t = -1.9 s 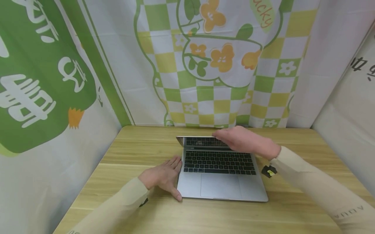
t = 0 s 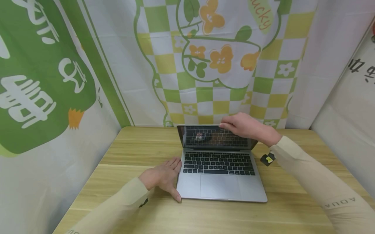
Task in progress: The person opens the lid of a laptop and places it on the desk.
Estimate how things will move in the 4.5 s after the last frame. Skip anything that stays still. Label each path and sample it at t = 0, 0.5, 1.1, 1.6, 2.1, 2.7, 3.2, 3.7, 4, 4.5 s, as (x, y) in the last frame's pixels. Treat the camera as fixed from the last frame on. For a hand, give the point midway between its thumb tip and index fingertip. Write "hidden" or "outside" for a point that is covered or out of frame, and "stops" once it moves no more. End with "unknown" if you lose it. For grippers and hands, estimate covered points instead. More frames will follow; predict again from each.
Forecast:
right hand: (215, 127) (216, 125) (219, 122) (222, 120) (224, 117) (228, 115) (231, 114) (233, 112) stops

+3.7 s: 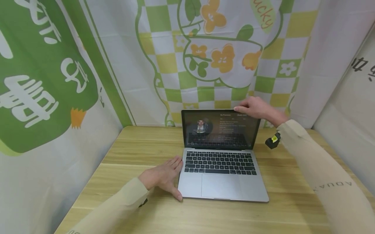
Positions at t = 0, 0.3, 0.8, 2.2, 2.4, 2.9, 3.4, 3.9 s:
right hand: (234, 111) (235, 111) (235, 110) (234, 106) stops

